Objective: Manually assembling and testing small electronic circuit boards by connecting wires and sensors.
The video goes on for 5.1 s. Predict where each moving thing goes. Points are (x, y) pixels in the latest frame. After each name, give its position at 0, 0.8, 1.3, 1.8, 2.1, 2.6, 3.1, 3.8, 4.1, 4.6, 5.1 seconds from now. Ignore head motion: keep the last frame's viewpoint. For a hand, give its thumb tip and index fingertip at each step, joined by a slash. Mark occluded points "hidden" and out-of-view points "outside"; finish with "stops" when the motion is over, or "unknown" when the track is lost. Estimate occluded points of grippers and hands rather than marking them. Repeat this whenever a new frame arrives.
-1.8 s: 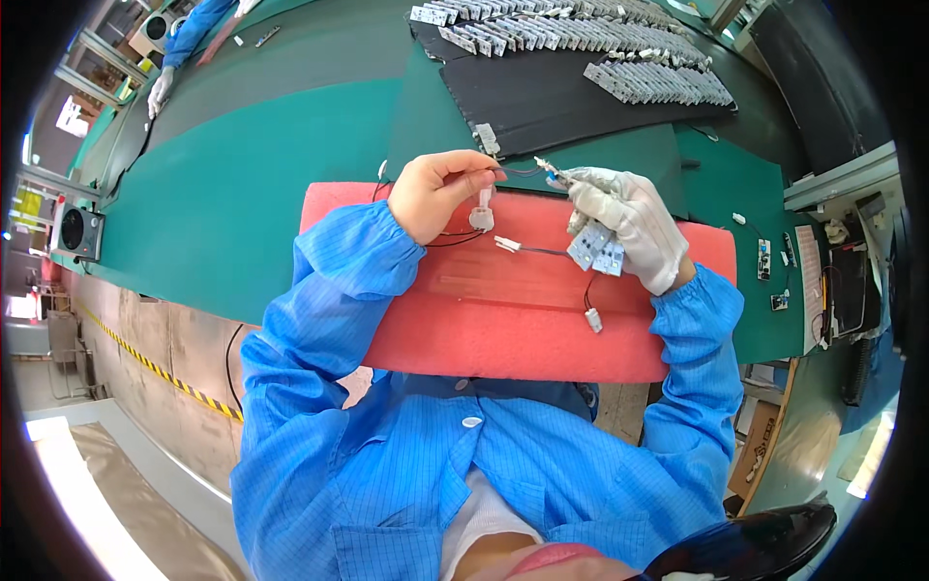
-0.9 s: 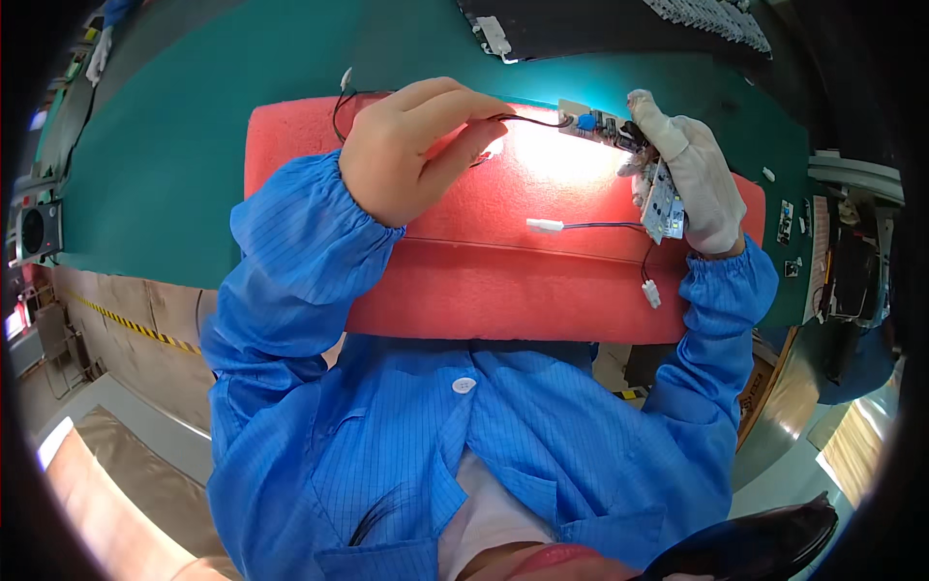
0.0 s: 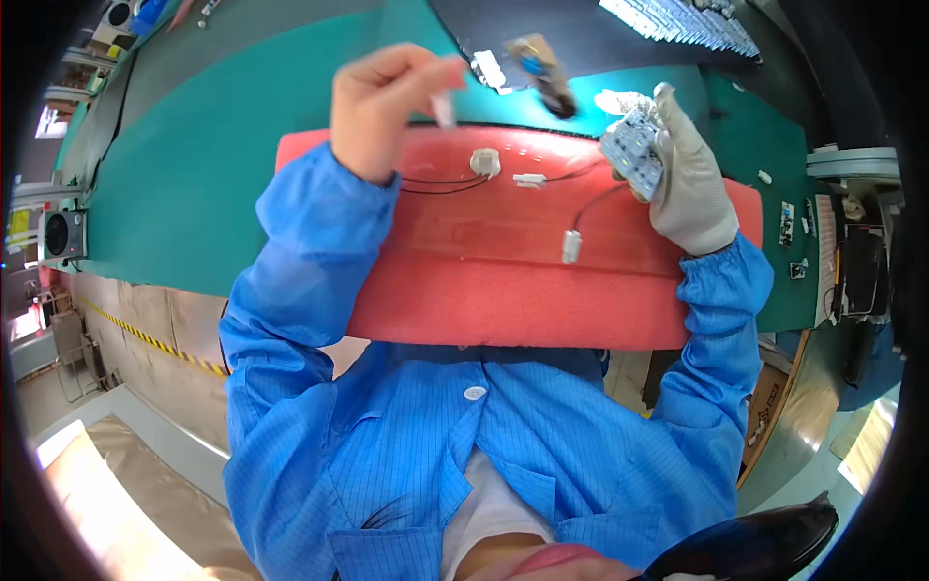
small LED circuit board with wire: (627, 142) (592, 107) (599, 134) (583, 120) (587, 108) outside outside hidden hidden hidden hidden
small LED circuit board with wire: (644, 173) (638, 219) (666, 207) (659, 200) (658, 195) (632, 129) (593, 120) (596, 130) (603, 133) (591, 135) (592, 124)
left hand: (455, 80)/(458, 86) (508, 142)/(499, 127) (507, 163)/(486, 144) (500, 154)/(490, 143) (498, 150)/(488, 133) (334, 6)/outside (513, 144)/(530, 136) (491, 152)/(487, 137) (500, 154)/(493, 139) (491, 155)/(492, 136) (498, 164)/(492, 139)
right hand: (668, 96)/(615, 108) (621, 150)/(590, 127) (645, 159)/(626, 105) (632, 157)/(611, 99) (632, 150)/(613, 101) (682, 113)/(635, 86) (634, 164)/(614, 118) (620, 151)/(618, 111) (643, 110)/(618, 120) (626, 119)/(608, 128) (639, 108)/(612, 123)

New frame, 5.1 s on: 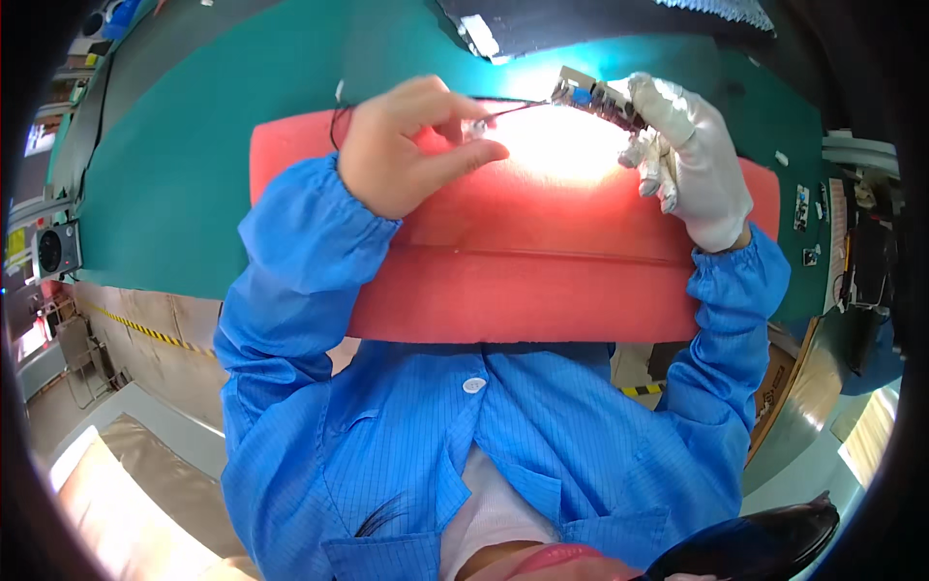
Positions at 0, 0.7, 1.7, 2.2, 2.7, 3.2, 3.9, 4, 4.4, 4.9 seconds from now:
small LED circuit board with wire: (595, 97) (169, 24) (169, 24) (169, 24) (169, 24) (169, 24) hidden hidden hidden hidden
small LED circuit board with wire: hidden hidden hidden (572, 194) (566, 83) (620, 100) (591, 114) (577, 87) (553, 131) (563, 110)
stacked row of circuit boards: hidden outside outside (596, 5) stops
left hand: (490, 146)/(482, 119) (626, 510)/(687, 504) (560, 183)/(587, 166) (529, 94)/(533, 78) (483, 85)/(493, 66) (483, 127)/(494, 112) (474, 140)/(482, 126) (480, 140)/(485, 125) (480, 141)/(484, 123) (481, 133)/(482, 111)
right hand: (651, 83)/(618, 98) outside (595, 47)/(590, 28) (645, 133)/(620, 79) (627, 78)/(589, 60) (624, 141)/(631, 65) (625, 145)/(620, 81) (628, 116)/(603, 85) (612, 109)/(592, 109) (626, 96)/(601, 91)

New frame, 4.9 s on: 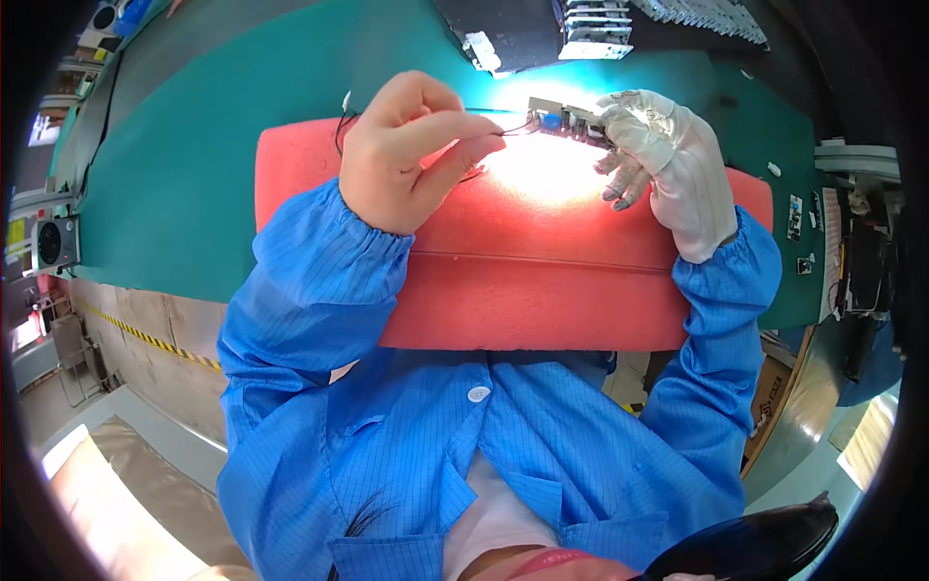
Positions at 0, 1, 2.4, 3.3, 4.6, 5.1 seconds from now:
small LED circuit board with wire: (568, 123) outside hidden hidden hidden hidden
small LED circuit board with wire: hidden (631, 108) (552, 135) (541, 75) outside outside
small LED circuit board with wire: hidden hidden hidden hidden (599, 69) (576, 162)
left hand: (487, 146)/(488, 125) (484, 116)/(489, 106) (479, 143)/(482, 126) (482, 140)/(486, 127) (487, 116)/(505, 85) (480, 121)/(487, 107)
right hand: (626, 113)/(601, 109) (623, 140)/(593, 100) (619, 116)/(602, 105) (631, 95)/(613, 78) (574, 92)/(586, 78) (591, 150)/(559, 105)

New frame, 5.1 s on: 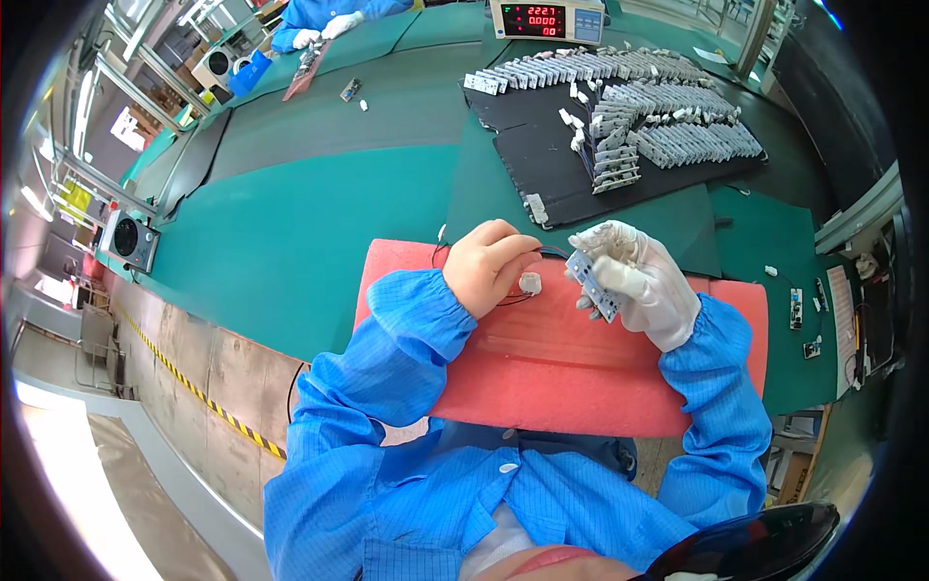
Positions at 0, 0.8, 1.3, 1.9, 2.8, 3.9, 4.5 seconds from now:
small LED circuit board with wire: (592, 285) (602, 259) (597, 257) (582, 257) (580, 267) (542, 232) (366, 78)
left hand: (532, 257)/(537, 247) (534, 278)/(528, 267) (535, 282)/(530, 271) (534, 276)/(538, 262) (541, 292)/(533, 271) (518, 244)/(509, 245) (464, 160)/(463, 144)
right hand: (597, 274)/(581, 246) (623, 268)/(626, 220) (629, 274)/(635, 239) (628, 244)/(623, 244) (631, 222)/(635, 209) (607, 204)/(606, 172) (616, 218)/(614, 200)

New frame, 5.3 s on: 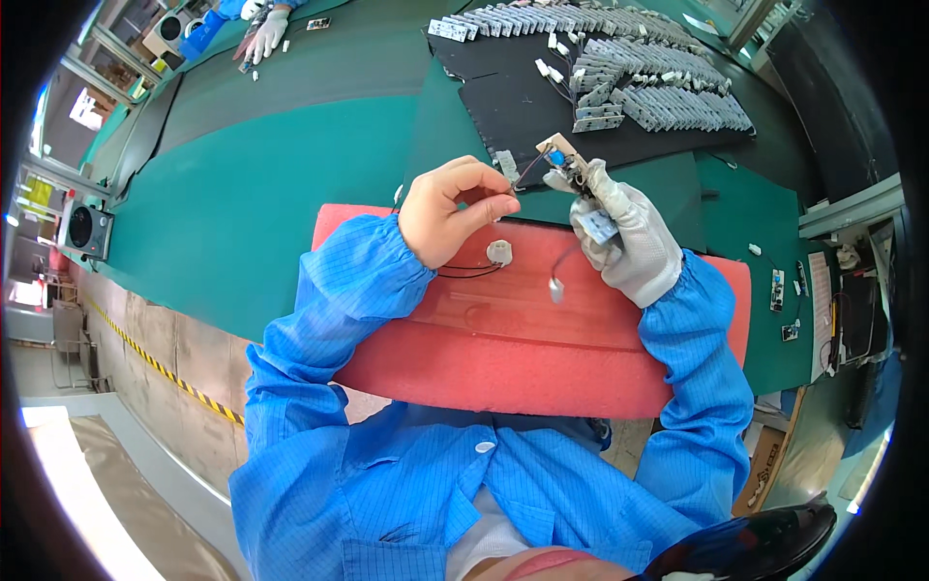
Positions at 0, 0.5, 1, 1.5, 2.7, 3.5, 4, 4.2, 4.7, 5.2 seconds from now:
small LED circuit board with wire: (568, 164) (573, 244) (579, 217) (569, 203) (260, 48) stops
small LED circuit board with wire: (598, 227) (612, 291) (608, 268) (611, 253) (575, 211) (549, 225) (569, 220) (550, 279) (278, 64) (278, 64)
small LED circuit board with wire: hidden hidden hidden hidden hidden hidden hidden hidden (541, 145) (557, 214)
small LED circuit board with wire: hidden hidden hidden hidden hidden hidden hidden hidden (554, 147) (578, 213)
small LED circuit board with wire: hidden hidden hidden hidden hidden hidden hidden hidden (549, 155) (582, 227)
left hand: (511, 203)/(506, 196) (508, 253)/(494, 241) (504, 246)/(498, 235) (499, 242)/(498, 229) (497, 225)/(506, 214) (496, 237)/(497, 223) (513, 258)/(503, 237) (516, 251)/(510, 242) (357, 109)/(387, 111) (491, 182)/(506, 157)
right hand: (603, 167)/(562, 181) (615, 258)/(607, 215) (609, 206)/(593, 225) (609, 212)/(592, 220) (607, 228)/(595, 193) (613, 208)/(603, 207) (647, 172)/(629, 163) (625, 141)/(625, 108) (567, 153)/(565, 111) (598, 197)/(576, 173)

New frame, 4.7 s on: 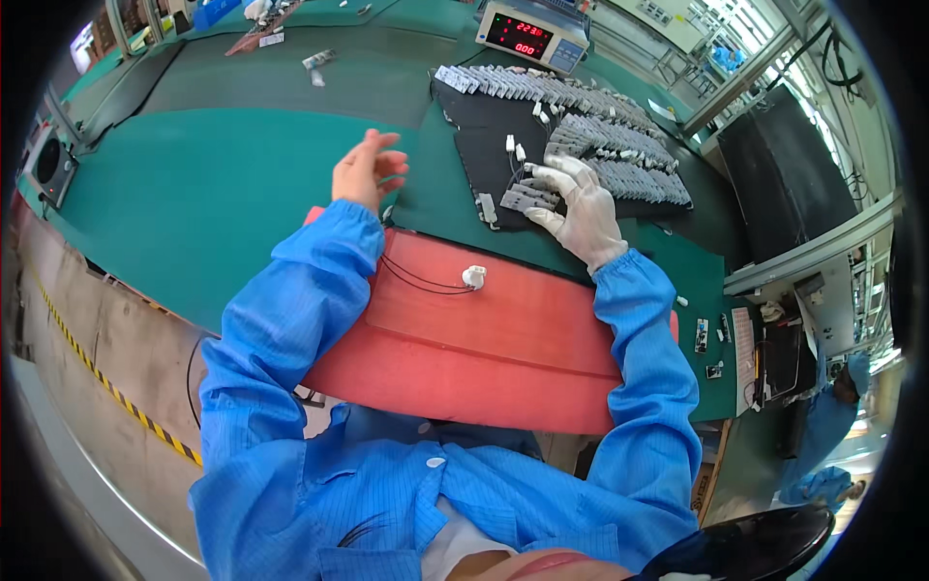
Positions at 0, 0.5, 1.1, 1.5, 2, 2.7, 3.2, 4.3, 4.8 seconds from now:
small LED circuit board with wire: (531, 192) (560, 234) (556, 226) (550, 244) (539, 246) (539, 243) (551, 218) (307, 74) (307, 74)
small LED circuit board with wire: (525, 199) (547, 251) (549, 265) (547, 290) (581, 297) (580, 301) (567, 279) (559, 248) (555, 263)
small LED circuit board with wire: (520, 205) (549, 263) (551, 276) (556, 298) (593, 303) (594, 301) (579, 286) (551, 290) (567, 289)
left hand: (368, 127)/(390, 137) (482, 215)/(497, 197) (490, 255)/(498, 250) (495, 266)/(482, 259) (494, 274)/(477, 260) (488, 274)/(479, 260) (480, 253)/(472, 253) (489, 256)/(493, 249) (473, 263)/(474, 257)
right hand: (535, 206)/(542, 171) (567, 239)/(549, 220) (585, 243)/(545, 239) (575, 274)/(558, 246) (590, 234)/(563, 269) (592, 236)/(562, 256) (601, 236)/(561, 248) (572, 273)/(552, 244) (563, 297)/(566, 248)

